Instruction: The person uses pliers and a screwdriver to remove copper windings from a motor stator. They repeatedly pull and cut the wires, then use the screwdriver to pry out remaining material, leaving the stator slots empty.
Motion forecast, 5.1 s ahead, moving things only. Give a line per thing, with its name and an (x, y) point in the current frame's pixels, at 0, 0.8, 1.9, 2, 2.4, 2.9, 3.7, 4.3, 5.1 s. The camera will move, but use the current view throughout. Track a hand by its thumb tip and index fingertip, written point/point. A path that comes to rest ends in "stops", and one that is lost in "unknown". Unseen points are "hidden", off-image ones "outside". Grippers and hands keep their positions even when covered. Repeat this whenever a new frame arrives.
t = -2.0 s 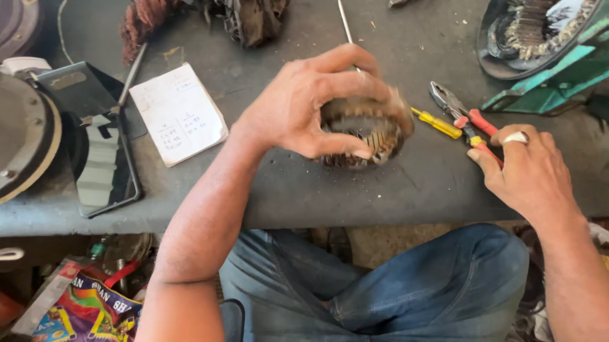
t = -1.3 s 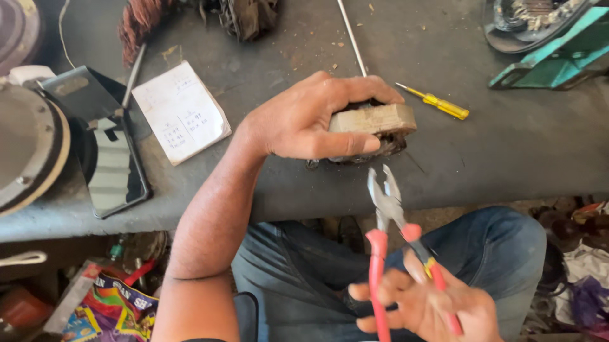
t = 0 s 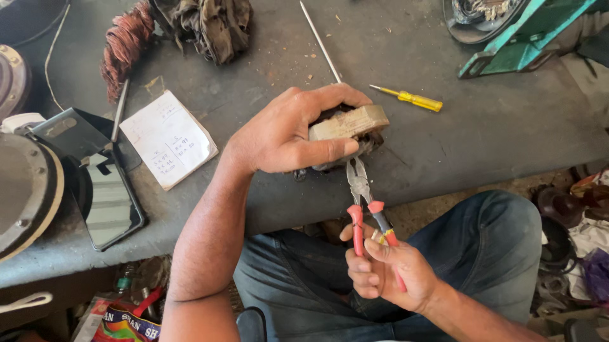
motor stator with copper windings: (350, 128) (339, 129) (344, 129) (342, 128) (343, 129) (334, 125) (334, 118) (331, 124) (331, 123)
red-handled pliers: (366, 207) (363, 207) (359, 199) (363, 199) (363, 197) (372, 181) (367, 172) (359, 176) (365, 197)
left hand: (352, 150)/(369, 106) (332, 128)/(361, 91) (349, 144)/(368, 101) (350, 146)/(370, 98) (351, 147)/(371, 104) (346, 129)/(359, 89) (345, 129)/(362, 86) (326, 131)/(351, 83) (326, 131)/(349, 90)
right hand: (373, 239)/(347, 236) (356, 243)/(342, 235) (356, 236)/(371, 231) (360, 230)/(368, 225) (385, 224)/(370, 224) (399, 217)/(392, 192) (378, 209)/(378, 196) (371, 221)/(373, 210) (402, 229)/(387, 233)

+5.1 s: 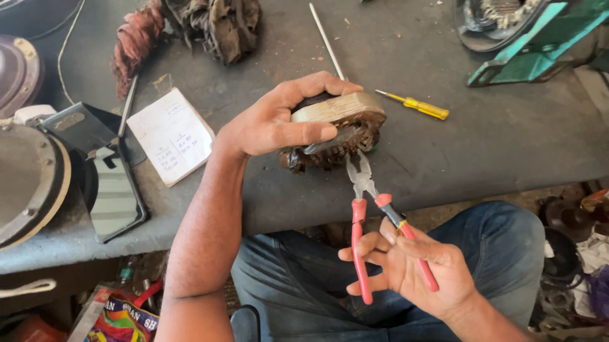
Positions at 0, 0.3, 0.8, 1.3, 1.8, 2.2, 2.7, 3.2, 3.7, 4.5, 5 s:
motor stator with copper windings: (339, 127) (335, 125) (334, 129) (336, 124) (336, 127) (329, 125) (332, 127) (332, 127) (327, 124) (326, 126) (335, 126)
red-handled pliers: (371, 202) (371, 194) (366, 203) (369, 199) (373, 198) (365, 198) (357, 193) (366, 186) (358, 182) (358, 175) (398, 217)
left hand: (334, 136)/(358, 95) (331, 130)/(349, 87) (327, 135)/(348, 90) (317, 133)/(343, 96) (319, 130)/(332, 108) (308, 123)/(329, 110) (313, 130)/(324, 110) (315, 136)/(327, 113) (310, 127)/(317, 106) (306, 126)/(319, 111) (319, 129)/(324, 111)
right hand: (408, 237)/(392, 240) (396, 215)/(390, 231) (360, 245)/(354, 209) (371, 239)/(376, 232) (387, 224)/(358, 207) (374, 230)/(379, 211) (365, 228)/(372, 200) (383, 212)/(360, 198) (362, 219)/(375, 198) (366, 209)/(373, 191) (427, 250)/(400, 216)

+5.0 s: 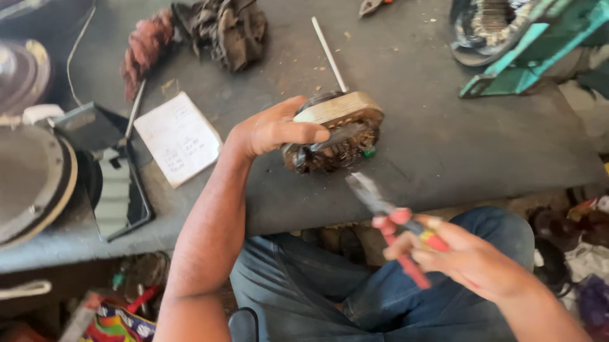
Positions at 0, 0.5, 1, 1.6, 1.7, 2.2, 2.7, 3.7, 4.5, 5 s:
motor stator with copper windings: (335, 131) (336, 129) (334, 131) (340, 131) (341, 133) (337, 126) (329, 124) (341, 119) (342, 113) (344, 105)
red-handled pliers: (392, 220) (439, 101) stops
long green-handled screwdriver: (342, 85) (342, 85) (342, 85) (342, 85) (342, 85) (342, 85) (342, 85) (496, 237) (486, 242) (473, 199)
left hand: (320, 134)/(324, 117) (326, 136)/(318, 116) (326, 135)/(322, 114) (326, 137)/(327, 128) (326, 140)/(332, 124) (326, 120)/(326, 108) (320, 119)/(313, 83) (345, 173)/(345, 135) (343, 164)/(340, 143) (341, 156)/(339, 139)
right hand: (420, 252)/(394, 220) (340, 155)/(394, 77) (341, 132)/(367, 91) (380, 143)/(426, 104) (370, 179)/(377, 151) (329, 165)/(334, 136) (365, 159)/(381, 107) (527, 264)/(522, 241) (518, 262)/(503, 237) (533, 232)/(511, 207)

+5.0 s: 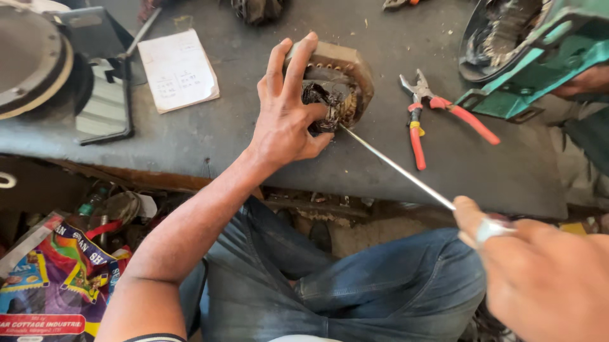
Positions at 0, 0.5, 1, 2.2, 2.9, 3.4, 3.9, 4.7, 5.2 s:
motor stator with copper windings: (335, 85) (339, 78) (336, 82) (341, 83) (344, 92) (349, 88) (339, 95) (333, 105) (330, 104)
long green-handled screwdriver: (423, 186) (473, 161) (457, 173) (424, 208) (400, 186) (396, 211) (406, 178) (453, 166) (367, 73)
left hand: (321, 136)/(323, 117) (323, 130)/(325, 105) (323, 132)/(321, 105) (320, 135)/(321, 103) (320, 135)/(321, 104) (322, 140)/(326, 106) (329, 144)/(324, 116) (333, 136)/(318, 121) (324, 132)/(315, 118)
right hand: (477, 241)/(462, 213) (543, 186)/(510, 175) (512, 195)/(496, 183) (467, 240)/(449, 225) (437, 214)/(420, 199) (435, 241)/(409, 218) (425, 214)/(442, 204) (491, 193)/(500, 188) (377, 209)/(383, 198)

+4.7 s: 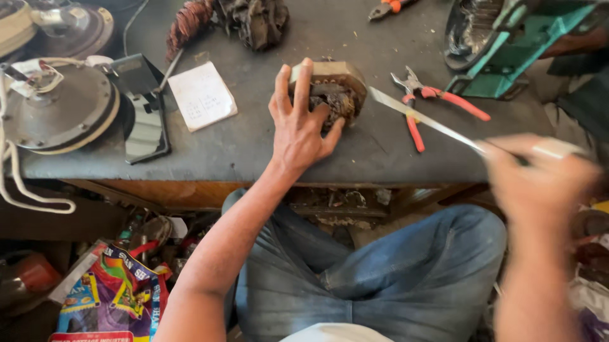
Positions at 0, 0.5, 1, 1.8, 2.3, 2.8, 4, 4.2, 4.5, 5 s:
red-handled pliers: (419, 94) (419, 94) (419, 94) (419, 94) (419, 94) hidden (365, 93) (350, 115) (353, 106) (352, 91)
long green-handled screwdriver: (452, 134) (360, 64) stops
left hand: (337, 121)/(322, 109) (328, 119)/(318, 108) (328, 112)/(317, 105) (337, 115)/(327, 108) (338, 117)/(326, 109) (338, 119)/(329, 108) (320, 134)/(319, 116) (321, 139)/(320, 122) (321, 135)/(318, 121) (320, 125)/(317, 117)
right hand: (483, 143)/(490, 138) (380, 169)/(382, 155) unknown

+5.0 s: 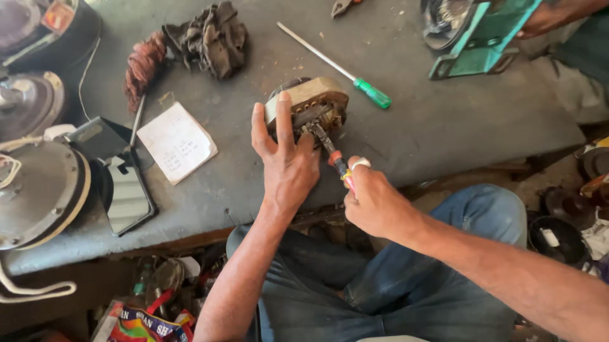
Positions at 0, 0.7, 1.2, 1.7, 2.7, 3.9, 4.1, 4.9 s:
motor stator with copper windings: (310, 110) (308, 108) (308, 107) (310, 104) (309, 106) (314, 100) (314, 99) (298, 97)
red-handled pliers: (335, 158) (338, 156) (356, 167) (359, 155) (443, 119) (344, 163) (342, 165) (348, 169)
left hand: (310, 143)/(305, 136) (312, 152)/(308, 136) (313, 153)/(307, 138) (314, 149)/(309, 136) (308, 151)/(305, 136) (306, 138)/(303, 128) (302, 134)/(302, 132) (302, 142)/(293, 105)
right hand: (349, 189)/(351, 175) (340, 182)/(341, 173) (355, 180)/(346, 158) (344, 167)/(339, 165) (451, 152)/(461, 137) (392, 177)/(378, 168) (386, 176)/(374, 166) (371, 183)/(357, 164)

